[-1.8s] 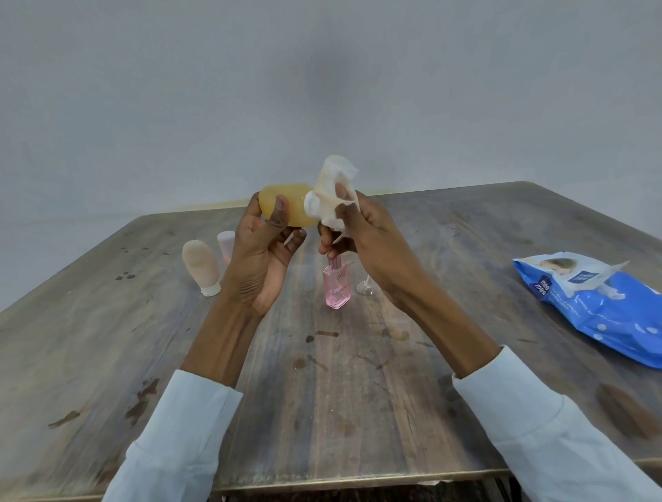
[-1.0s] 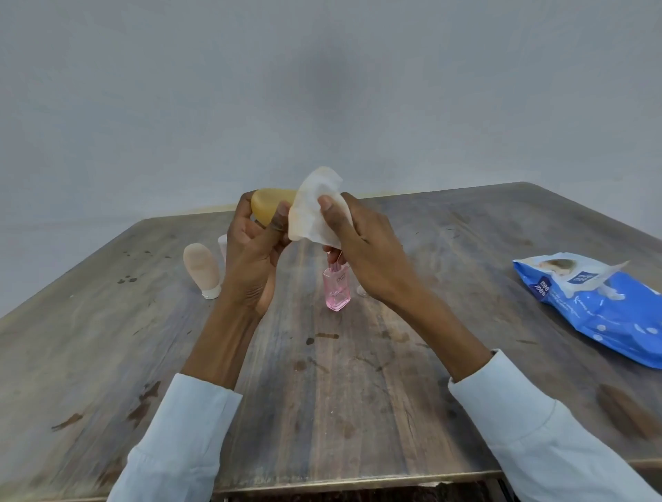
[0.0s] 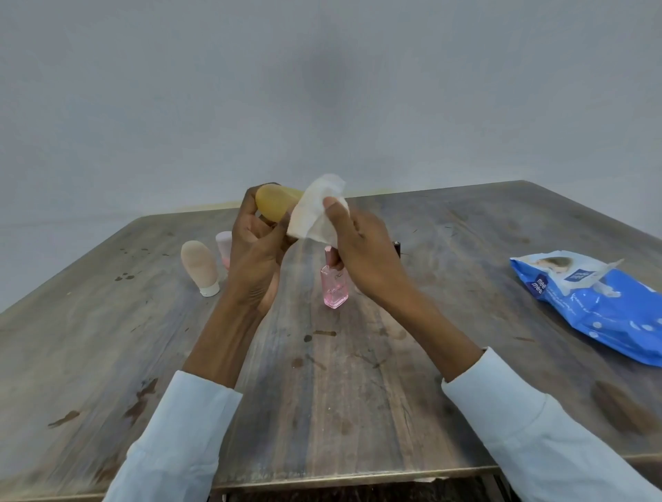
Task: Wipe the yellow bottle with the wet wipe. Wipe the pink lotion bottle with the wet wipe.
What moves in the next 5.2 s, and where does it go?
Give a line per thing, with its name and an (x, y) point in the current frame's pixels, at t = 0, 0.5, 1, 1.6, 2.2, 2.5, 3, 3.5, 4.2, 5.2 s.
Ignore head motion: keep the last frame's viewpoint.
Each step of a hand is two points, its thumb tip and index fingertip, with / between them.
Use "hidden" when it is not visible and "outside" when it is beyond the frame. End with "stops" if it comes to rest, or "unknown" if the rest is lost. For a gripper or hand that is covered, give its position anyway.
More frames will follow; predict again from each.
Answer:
yellow squeeze bottle with white cap: (287, 204) (282, 208) (263, 215) (295, 209) (279, 221) (272, 227) (260, 214) (297, 261) (353, 272) (353, 272)
white wet wipe: (316, 209) (309, 213) (293, 227) (348, 213) (291, 225) (297, 225) (308, 220) (313, 224) (311, 228) (311, 229)
pink lotion bottle with lilac cap: (225, 253) (225, 253) (225, 253) (225, 253) (225, 253) (225, 253) (225, 253) (225, 253) hidden (245, 252)
left hand: (299, 214)/(290, 201) (293, 210)/(293, 210) (281, 201)/(286, 211) (295, 207)/(290, 194) (281, 209)/(295, 215) (277, 201)/(295, 210) (276, 203)/(261, 202) (313, 257)/(295, 245) (256, 225)/(247, 214) (232, 222)/(231, 217)
right hand: (330, 196)/(332, 245) (320, 209)/(331, 247) (296, 236)/(318, 237) (339, 194)/(338, 242) (295, 236)/(316, 236) (305, 219)/(307, 235) (317, 212)/(339, 239) (322, 214)/(334, 237) stops

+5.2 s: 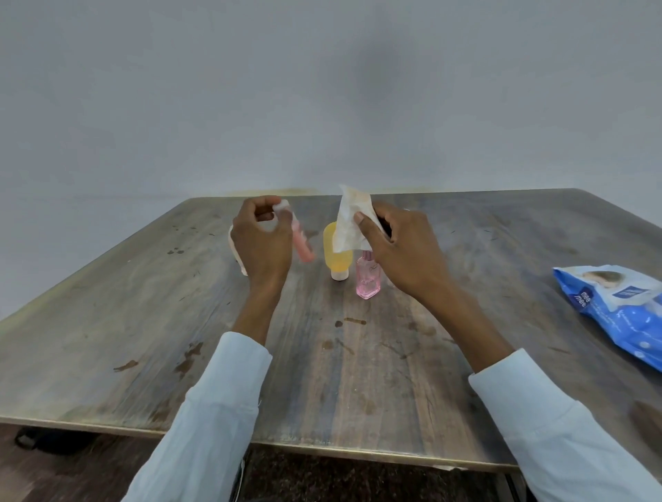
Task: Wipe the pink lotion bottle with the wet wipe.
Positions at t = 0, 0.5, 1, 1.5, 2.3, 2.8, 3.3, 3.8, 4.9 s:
white wet wipe: (353, 220) (369, 209) (367, 206) (373, 194) (356, 219) (355, 216) (363, 209) (379, 185) (378, 187)
pink lotion bottle with lilac cap: (296, 234) (296, 236) (331, 239) (373, 229) (387, 234) (403, 244) (392, 240) (399, 216) (382, 227)
left hand: (278, 208)/(278, 203) (285, 204)/(296, 196) (310, 208)/(322, 193) (327, 210)/(339, 196) (348, 215)/(346, 213) (343, 214)/(351, 205) (340, 204)/(344, 209) (397, 248)/(361, 201) (376, 221)/(354, 197)
right hand: (361, 209)/(369, 231) (379, 199)/(384, 223) (378, 198)/(381, 207) (378, 207)/(379, 204) (347, 236)/(364, 215) (353, 231)/(365, 218) (348, 223)/(370, 217) (371, 198)/(385, 192) (367, 195)/(383, 189)

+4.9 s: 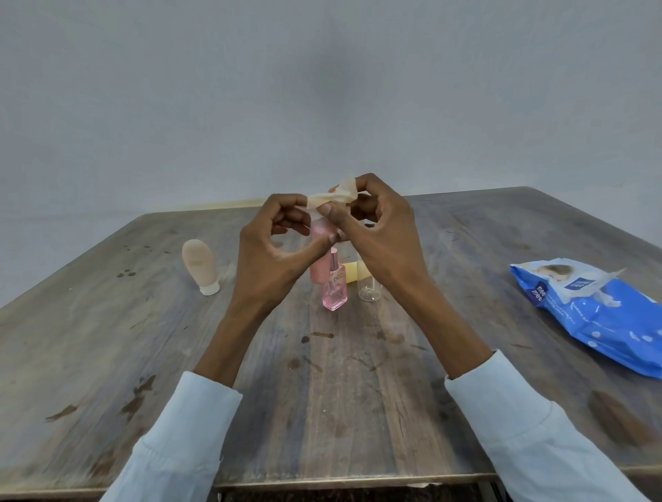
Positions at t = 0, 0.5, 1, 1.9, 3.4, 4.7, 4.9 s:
white wet wipe: (334, 196) (337, 207) (315, 212) (285, 237) (335, 203) (276, 272) (280, 265)
pink lotion bottle with lilac cap: (322, 246) (298, 232) (286, 236) (292, 248) (283, 235) (273, 249) (286, 253)
left hand: (334, 231)/(310, 207) (291, 215)/(289, 206) (278, 202)/(287, 204) (287, 209)/(287, 223) (258, 208)/(273, 190) (251, 218)/(266, 209) (269, 218)/(282, 210)
right hand: (323, 205)/(340, 198) (341, 200)/(343, 198) (329, 207)/(317, 201) (301, 238)/(292, 227) (345, 197)/(350, 190) (286, 281)/(282, 274) (289, 273)/(286, 265)

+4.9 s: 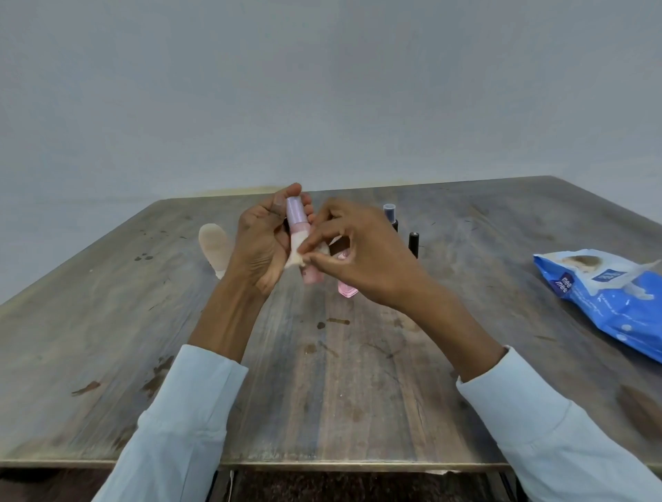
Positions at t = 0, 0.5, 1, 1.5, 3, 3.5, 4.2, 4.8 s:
white wet wipe: (298, 249) (300, 256) (307, 260) (301, 275) (345, 191) (357, 194) (343, 183) (361, 181)
pink lotion bottle with lilac cap: (303, 238) (294, 232) (300, 232) (302, 236) (315, 198) (316, 195) (335, 181) (344, 197)
left hand: (286, 202)/(300, 194) (274, 206)/(286, 191) (278, 197)/(291, 198) (292, 201)/(296, 207) (272, 185)/(281, 187) (278, 189)/(285, 183) (321, 203)/(309, 199) (329, 216)/(308, 199)
right hand: (307, 257)/(304, 249) (308, 266)/(306, 257) (315, 266)/(313, 259) (309, 284)/(306, 279) (356, 196)/(356, 191) (365, 193)/(366, 188) (355, 195)/(352, 184) (371, 190)/(368, 184)

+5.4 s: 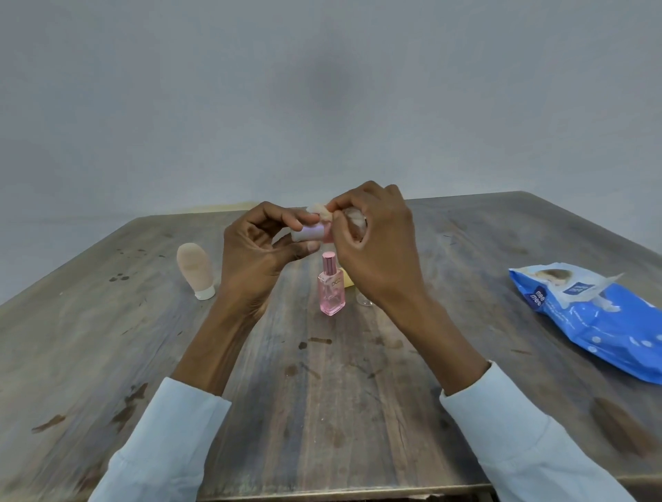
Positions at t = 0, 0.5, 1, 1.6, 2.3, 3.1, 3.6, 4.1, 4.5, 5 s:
white wet wipe: (324, 213) (338, 201) (348, 198) (338, 210) (347, 205) (317, 231) (316, 209) (326, 202) (337, 203) (322, 210)
pink lotion bottle with lilac cap: (326, 229) (321, 218) (309, 214) (305, 215) (299, 210) (280, 214) (306, 239) (306, 239) (316, 230) (308, 236)
left hand: (315, 249)/(295, 229) (300, 225)/(280, 211) (281, 216)/(264, 204) (284, 221)/(265, 211) (273, 219)/(256, 211) (264, 202)/(278, 197) (293, 209)/(310, 226) (313, 217)/(313, 229) (315, 220)/(318, 236) (326, 234)/(306, 220)
right hand: (342, 214)/(332, 215) (359, 202)/(346, 199) (359, 205)/(351, 197) (346, 213)/(343, 206) (347, 201)/(353, 202) (324, 232)/(324, 226) (324, 209)/(327, 202) (335, 211)/(332, 204) (347, 206)/(343, 200) (338, 214)/(332, 208)

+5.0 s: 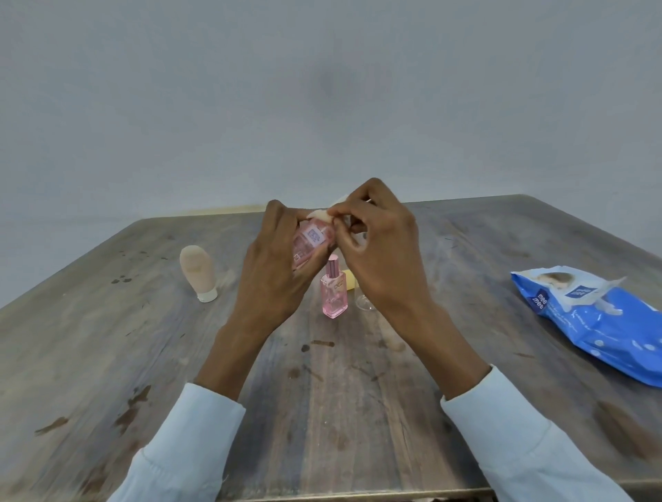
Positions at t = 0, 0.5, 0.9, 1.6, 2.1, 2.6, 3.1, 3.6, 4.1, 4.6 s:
white wet wipe: (326, 213) (332, 216) (314, 227) (357, 214) (357, 214) (347, 215) (339, 235) (338, 233) (340, 229) (348, 207)
pink lotion bottle with lilac cap: (311, 239) (306, 235) (301, 244) (318, 233) (312, 230) (306, 232) (310, 228) (309, 226) (310, 235) (314, 234)
left hand: (329, 237)/(310, 223) (309, 241)/(305, 221) (278, 247)/(302, 237) (336, 242)/(314, 232) (323, 233)/(320, 227) (317, 233)/(312, 235) (316, 234)/(314, 244) (313, 230)/(317, 236) (310, 232)/(323, 252) (307, 231)/(323, 256)
right hand: (342, 217)/(335, 211) (344, 218)/(340, 212) (335, 232)/(324, 228) (366, 199)/(363, 198) (362, 200)/(359, 196) (351, 202)/(349, 198) (345, 223)/(344, 216) (345, 219)/(346, 215) (344, 213)/(341, 211) (360, 207)/(350, 195)

